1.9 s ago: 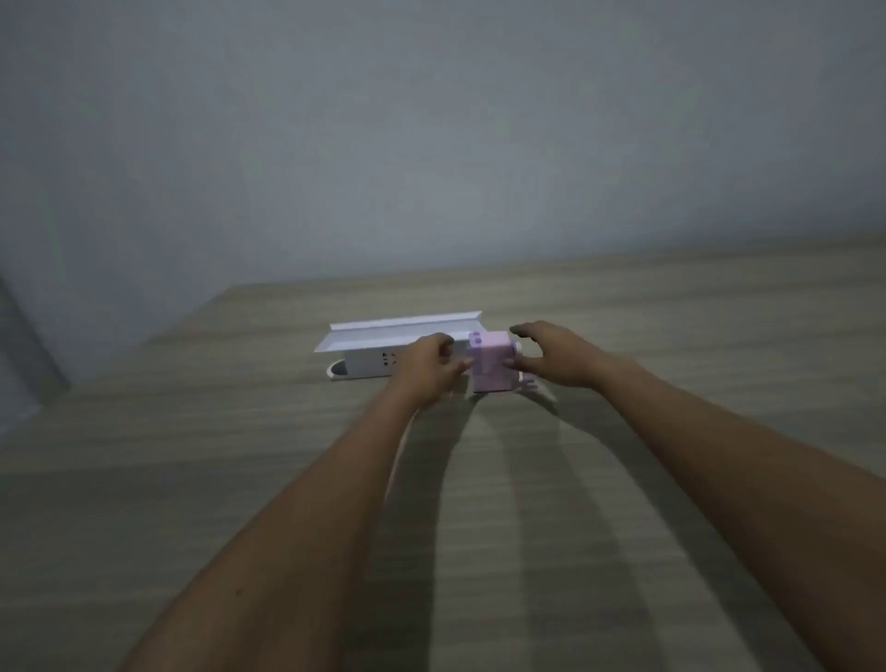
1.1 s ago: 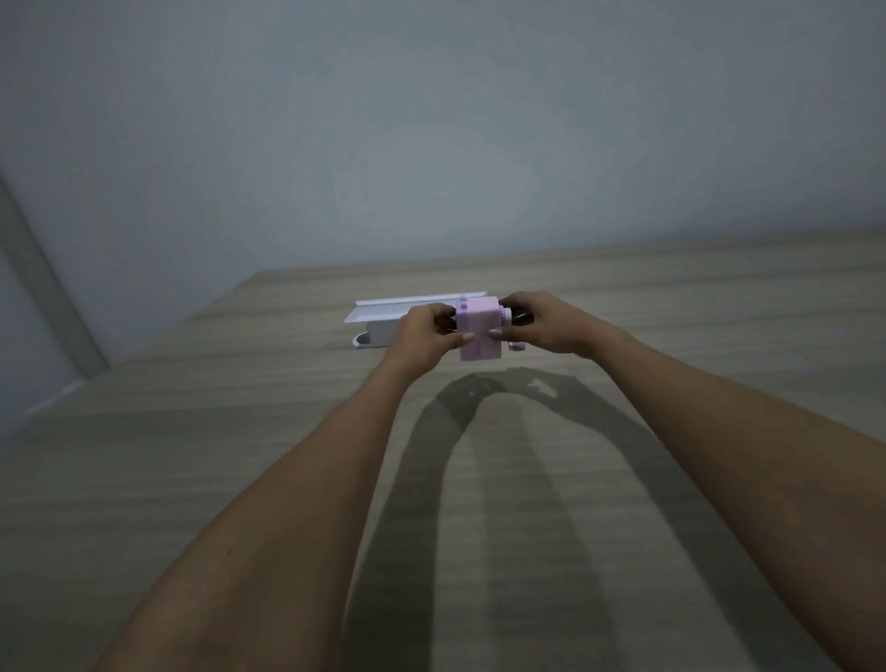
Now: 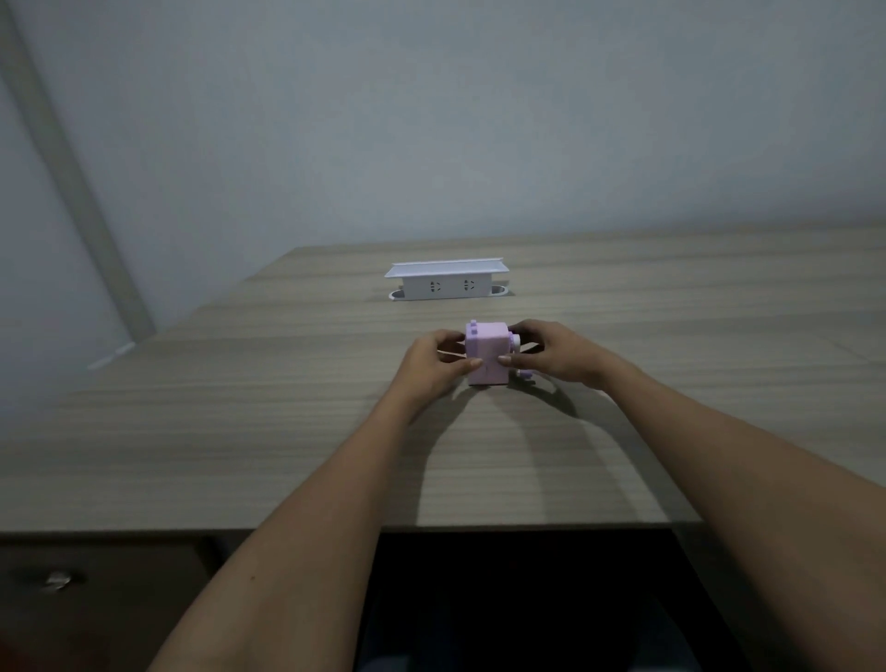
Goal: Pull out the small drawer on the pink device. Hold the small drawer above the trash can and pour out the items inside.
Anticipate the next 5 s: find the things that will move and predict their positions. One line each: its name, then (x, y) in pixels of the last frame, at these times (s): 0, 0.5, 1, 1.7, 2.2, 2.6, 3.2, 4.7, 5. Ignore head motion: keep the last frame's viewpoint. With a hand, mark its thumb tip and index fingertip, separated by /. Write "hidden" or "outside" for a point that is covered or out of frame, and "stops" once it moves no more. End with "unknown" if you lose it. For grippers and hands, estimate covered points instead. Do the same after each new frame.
small pink drawer: hidden (476, 374) (429, 367) (494, 302) (668, 308) (875, 345) outside outside outside
left hand: (478, 366)/(468, 340) (478, 385)/(472, 351) (424, 381)/(407, 348) (489, 324)/(468, 282) (659, 331)/(639, 280) (859, 372)/(830, 311) outside outside outside
right hand: (504, 362)/(502, 338) (504, 363)/(500, 335) (503, 367)/(499, 337) (531, 315)/(532, 283) (701, 332)/(691, 290) outside outside outside outside

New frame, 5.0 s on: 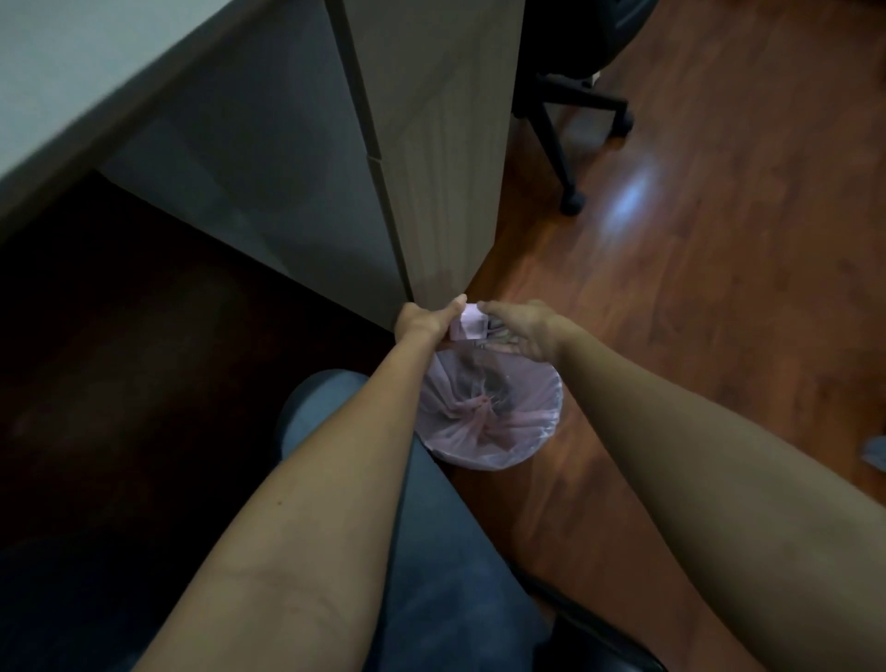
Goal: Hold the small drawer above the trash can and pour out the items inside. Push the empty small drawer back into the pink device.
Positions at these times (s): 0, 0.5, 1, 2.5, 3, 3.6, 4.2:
small pink drawer: (471, 323) (473, 319) (459, 299) hidden hidden hidden hidden
left hand: (470, 295)/(440, 318) (471, 299)/(447, 316) (458, 319)/(439, 294) unknown
right hand: (477, 312)/(479, 321) (477, 305)/(486, 317) (475, 316)/(475, 289) unknown

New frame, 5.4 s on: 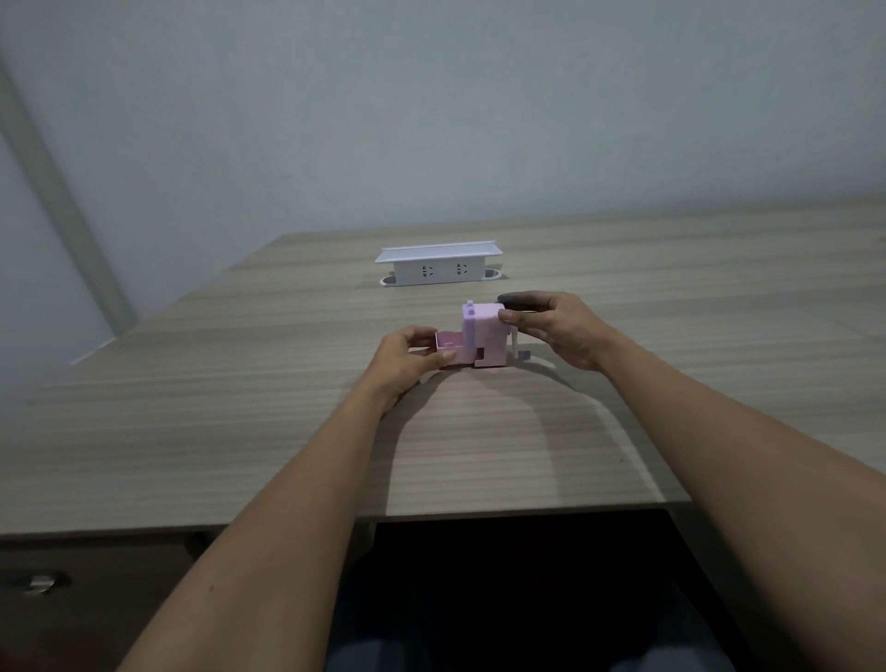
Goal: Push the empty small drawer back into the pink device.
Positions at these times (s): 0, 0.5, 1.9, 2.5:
pink pencil sharpener: (486, 333) (479, 334) (500, 263) (502, 269)
small pink drawer: (451, 348) (466, 357) hidden hidden
left hand: (451, 358)/(436, 337) (469, 360)/(457, 338) (495, 272)/(488, 257) (485, 284)/(466, 262)
right hand: (505, 319)/(501, 302) (498, 321)/(494, 305) (511, 271)/(508, 257) (514, 270)/(521, 262)

